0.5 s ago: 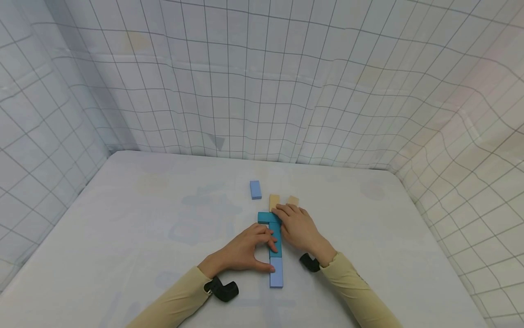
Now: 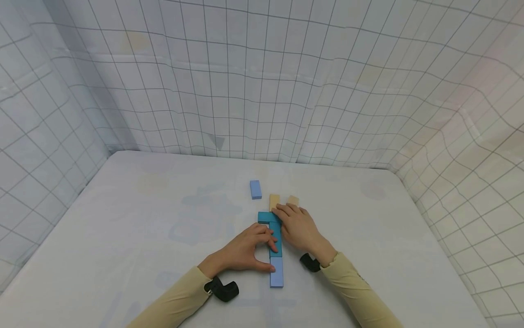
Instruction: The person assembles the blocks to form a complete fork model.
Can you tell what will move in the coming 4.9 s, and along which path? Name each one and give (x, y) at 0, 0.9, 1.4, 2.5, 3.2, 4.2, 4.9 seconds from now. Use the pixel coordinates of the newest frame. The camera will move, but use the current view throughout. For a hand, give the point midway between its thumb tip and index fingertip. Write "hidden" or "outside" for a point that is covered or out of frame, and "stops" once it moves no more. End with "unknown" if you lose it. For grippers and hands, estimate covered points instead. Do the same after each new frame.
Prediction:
light blue rectangular block: (255, 190) (255, 190) (255, 190) (255, 190) (255, 190) (257, 197) (257, 200)
left hand: (267, 261) (268, 261) (267, 261) (268, 263) (259, 224) (254, 210) (253, 212)

